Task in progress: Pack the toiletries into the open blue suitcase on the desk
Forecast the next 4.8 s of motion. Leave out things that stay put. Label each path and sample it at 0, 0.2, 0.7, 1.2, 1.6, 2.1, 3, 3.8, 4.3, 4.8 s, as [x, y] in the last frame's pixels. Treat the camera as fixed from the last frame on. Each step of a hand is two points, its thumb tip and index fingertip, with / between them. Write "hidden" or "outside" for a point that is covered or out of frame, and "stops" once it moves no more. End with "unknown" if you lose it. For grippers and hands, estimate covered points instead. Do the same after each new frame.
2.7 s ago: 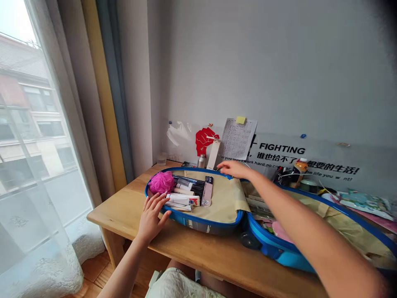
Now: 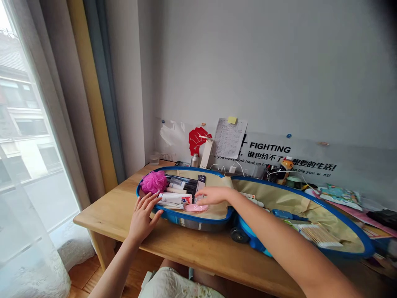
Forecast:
slim green and pink packet: hidden [269, 218] [269, 218] [267, 211] [235, 181] [203, 185] [197, 189] stops
slim green and pink packet: hidden [269, 221] [269, 221] [269, 221] [269, 221] [269, 221] [269, 221] [269, 221] [265, 220] [233, 200]
right hand: [197, 199]/[198, 196] [234, 179]/[230, 178] [274, 221]/[264, 215] [273, 213]/[264, 210] [239, 185]/[236, 181] [201, 169]/[201, 169] [201, 172]/[203, 172] [270, 224]/[262, 218] [268, 224]/[262, 218] unknown

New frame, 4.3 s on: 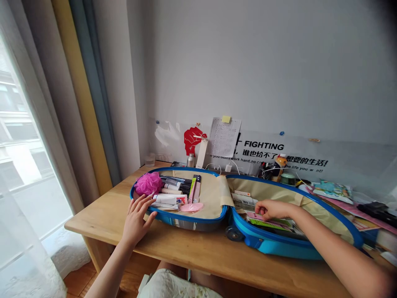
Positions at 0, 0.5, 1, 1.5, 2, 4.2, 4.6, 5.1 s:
slim green and pink packet: [259, 217] [228, 199] [202, 184] [196, 190] stops
slim green and pink packet: [267, 224] [267, 224] hidden hidden hidden hidden [200, 190] [199, 191]

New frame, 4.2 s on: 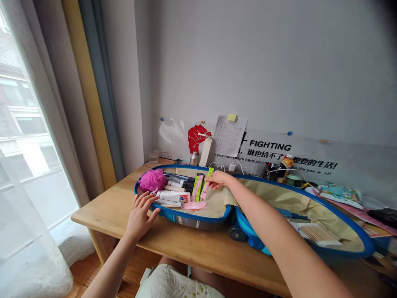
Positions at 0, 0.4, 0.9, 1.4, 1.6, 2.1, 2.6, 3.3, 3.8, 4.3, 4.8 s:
long white box: [281, 222] [281, 222] [281, 222] [281, 222] [281, 222] [277, 222] [245, 177] [193, 172] [174, 170] stops

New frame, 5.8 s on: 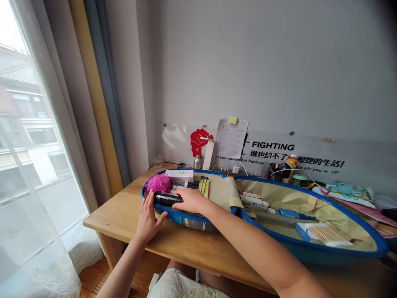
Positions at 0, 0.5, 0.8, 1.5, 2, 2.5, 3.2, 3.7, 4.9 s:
glossy black bottle: [169, 199] [174, 203] [180, 206] stops
clear bottle with label: [254, 207] [254, 207] [254, 207] [253, 206] [253, 204] [257, 198] [178, 183] stops
left hand: [165, 209]/[152, 192] [179, 210]/[177, 188] [177, 206]/[175, 196] [170, 203]/[173, 196] stops
right hand: [171, 207]/[173, 196] [169, 209]/[171, 199] [190, 190]/[189, 184] [260, 213]/[258, 207] [258, 212]/[258, 208] [259, 201]/[263, 201] [181, 185]/[182, 180] [182, 187]/[184, 181] [250, 195]/[253, 197]

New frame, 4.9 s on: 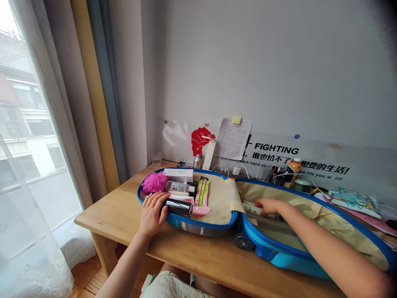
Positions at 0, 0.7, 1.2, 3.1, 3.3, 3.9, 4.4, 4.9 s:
white bottle: [254, 209] [236, 176] [176, 191] stops
blue plastic toiletry case: [286, 219] [286, 219] [286, 219] [268, 192] [224, 184] [171, 192] stops
right hand: [251, 198]/[253, 200] [242, 182]/[239, 178] [181, 195]/[181, 188] [266, 197]/[263, 190] [226, 188]/[221, 178] [173, 192]/[169, 192] [167, 191]/[166, 191] [243, 189]/[244, 188]

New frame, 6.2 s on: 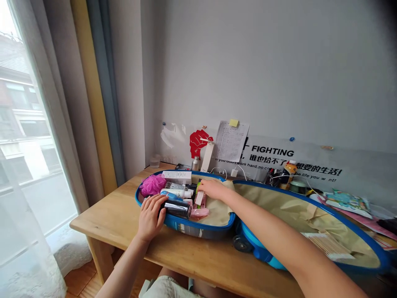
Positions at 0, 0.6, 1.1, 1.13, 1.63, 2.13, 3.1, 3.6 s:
small metal clipper: [270, 217] [270, 217] [270, 217] [270, 217] [266, 215] [249, 184] [200, 192] hidden

